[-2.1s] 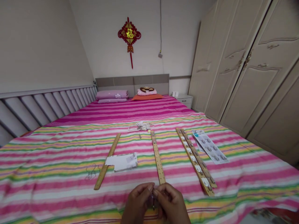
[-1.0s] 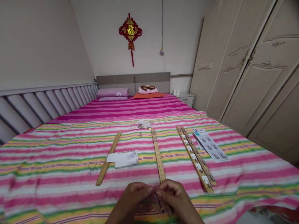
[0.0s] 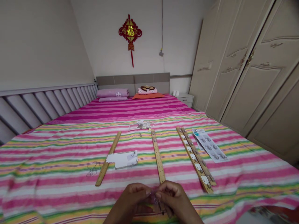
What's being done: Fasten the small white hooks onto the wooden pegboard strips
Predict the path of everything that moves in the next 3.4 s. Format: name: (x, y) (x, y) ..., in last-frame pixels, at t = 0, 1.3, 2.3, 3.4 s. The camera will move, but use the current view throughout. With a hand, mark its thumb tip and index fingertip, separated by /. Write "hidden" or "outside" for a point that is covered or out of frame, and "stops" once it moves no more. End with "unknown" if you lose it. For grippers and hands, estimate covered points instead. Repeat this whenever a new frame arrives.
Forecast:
clear adhesive hook: (156, 200) (154, 197) (153, 197) (165, 169)
left hand: (151, 189)/(152, 194) (157, 189)/(158, 198) (153, 187)/(152, 192) (129, 145)/(126, 141)
right hand: (156, 191)/(159, 196) (156, 196)/(154, 188) (160, 194)/(152, 194) (168, 163)/(168, 164)

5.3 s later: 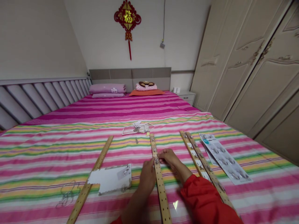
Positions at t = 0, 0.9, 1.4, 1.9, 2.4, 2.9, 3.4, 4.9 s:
clear adhesive hook: (124, 172) (124, 172) (124, 172) (124, 172) (124, 172) (122, 175) (124, 171) outside
left hand: (154, 166)/(158, 158) (153, 164)/(156, 157) (153, 165)/(156, 157) (125, 171)/(127, 166) (126, 170)/(129, 168) (118, 178)/(120, 172) (126, 169)/(130, 168) outside

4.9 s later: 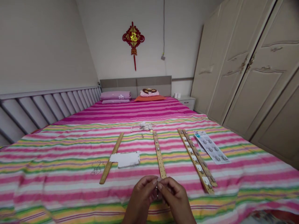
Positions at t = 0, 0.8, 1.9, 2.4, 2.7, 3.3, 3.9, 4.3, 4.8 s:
left hand: (157, 179)/(157, 180) (156, 180)/(157, 177) (152, 179)/(152, 185) (153, 181)/(152, 184) (153, 179)/(151, 182) (157, 178)/(155, 184) (155, 176)/(157, 182) (156, 177)/(158, 184) (157, 178)/(159, 184)

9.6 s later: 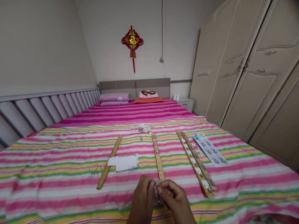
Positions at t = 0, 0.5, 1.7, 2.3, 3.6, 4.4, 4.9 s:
left hand: (154, 182)/(156, 190) (155, 178)/(156, 183) (153, 181)/(154, 190) (151, 176)/(154, 185) (155, 183)/(155, 190) (155, 184)/(157, 188) (153, 186)/(155, 190)

